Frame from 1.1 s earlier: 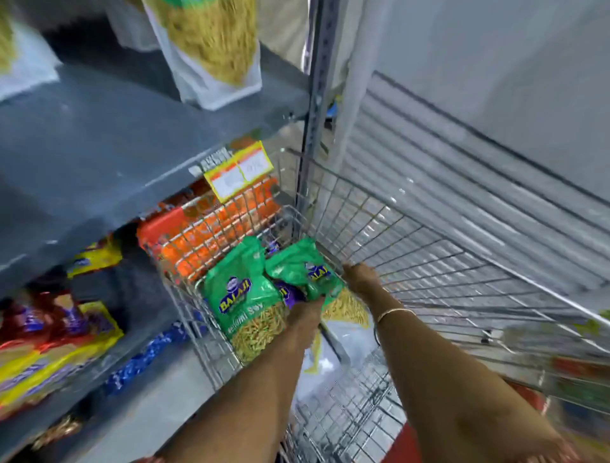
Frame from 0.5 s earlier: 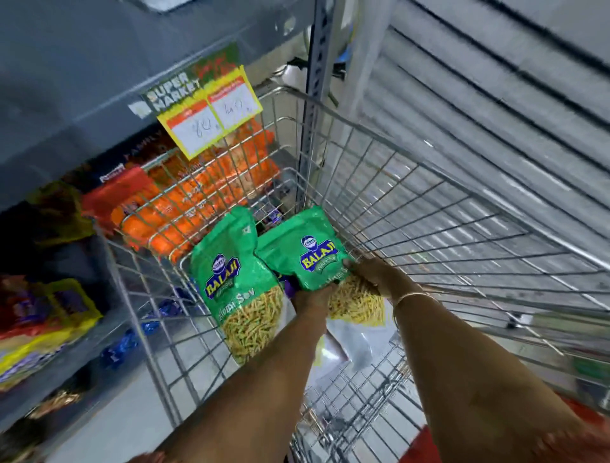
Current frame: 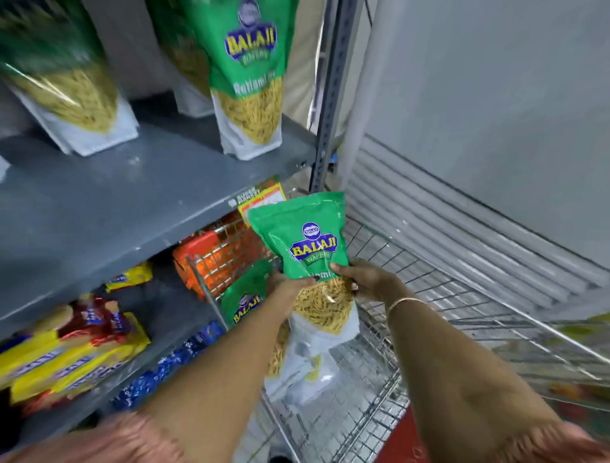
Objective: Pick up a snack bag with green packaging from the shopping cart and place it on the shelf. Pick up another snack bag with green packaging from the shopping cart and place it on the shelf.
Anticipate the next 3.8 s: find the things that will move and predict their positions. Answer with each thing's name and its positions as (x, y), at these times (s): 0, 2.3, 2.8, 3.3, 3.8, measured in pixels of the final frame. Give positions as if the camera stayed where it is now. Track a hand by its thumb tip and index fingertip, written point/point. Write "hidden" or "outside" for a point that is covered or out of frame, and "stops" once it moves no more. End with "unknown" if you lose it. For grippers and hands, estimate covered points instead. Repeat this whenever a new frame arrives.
green Balaji Ratlami Sev bag: (315, 272) (97, 132) stops
green Balaji Ratlami Sev bag: (252, 305) (279, 324) (288, 311) (271, 241) outside
left hand: (319, 277)/(295, 275) (275, 306)/(269, 315) (285, 297)/(272, 302) (257, 240)/(250, 222) outside
right hand: (328, 266)/(326, 269) (287, 324)/(290, 317) (298, 309)/(306, 297) (295, 242)/(299, 220) outside

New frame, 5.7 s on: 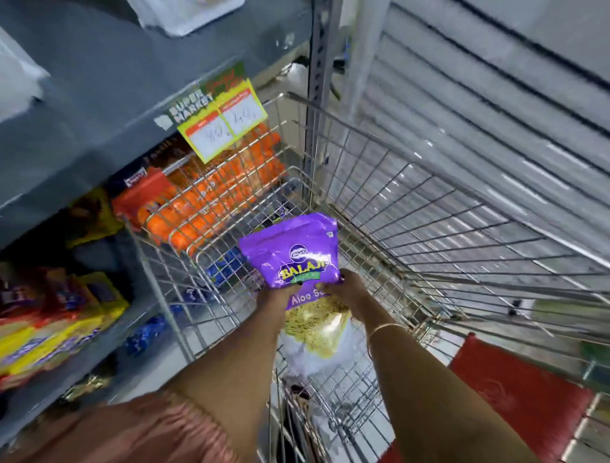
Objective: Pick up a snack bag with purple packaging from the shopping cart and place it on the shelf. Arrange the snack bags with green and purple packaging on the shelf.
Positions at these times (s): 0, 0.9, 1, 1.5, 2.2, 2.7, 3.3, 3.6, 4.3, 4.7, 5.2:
green Balaji Ratlami Sev bag: (14, 72) (14, 72) (14, 72) (14, 72) (14, 72) (14, 72) (14, 72) (14, 72) outside outside outside
purple Balaji Aloo Sev bag: (305, 286) outside outside outside outside hidden hidden hidden hidden hidden hidden

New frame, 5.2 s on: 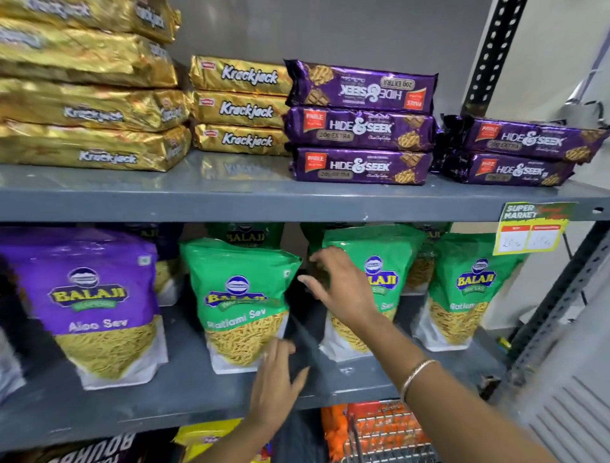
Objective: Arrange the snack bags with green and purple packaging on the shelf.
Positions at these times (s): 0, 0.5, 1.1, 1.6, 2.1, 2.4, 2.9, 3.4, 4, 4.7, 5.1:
green Balaji Ratlami Sev bag: (239, 305) (244, 302) (256, 303) (249, 306) (249, 306) (249, 306) (249, 306) (253, 307) (253, 310) (254, 308) (253, 305)
purple Balaji Aloo Sev bag: (97, 307) (97, 307) (97, 307) (97, 307) (120, 307) (119, 311) (105, 313) (93, 317) stops
left hand: (307, 366)/(293, 354) (245, 367)/(223, 335) (242, 364)/(224, 330) (148, 379)/(121, 366) (105, 381)/(90, 353) (100, 384)/(86, 357) (90, 382)/(55, 359) (245, 375)/(227, 343) (243, 373)/(224, 349) (243, 369)/(225, 345) (221, 385)/(202, 365)
right hand: (300, 274)/(314, 262) (272, 237)/(273, 232) (253, 371)/(278, 345) (195, 381)/(214, 376) (135, 369)/(161, 337) (136, 370)/(161, 342) (130, 378)/(167, 344) (271, 367)/(299, 342) (265, 370)/(281, 353) (271, 367)/(284, 358) (263, 370)/(280, 368)

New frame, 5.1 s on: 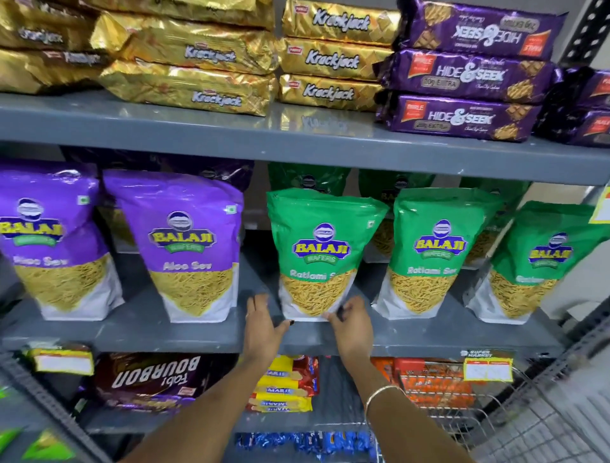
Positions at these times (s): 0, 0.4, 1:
left hand: (286, 323)/(269, 304) (185, 316)/(148, 303) (178, 305)/(160, 287)
right hand: (324, 316)/(339, 316) (224, 327)/(247, 296) (207, 300)/(242, 270)

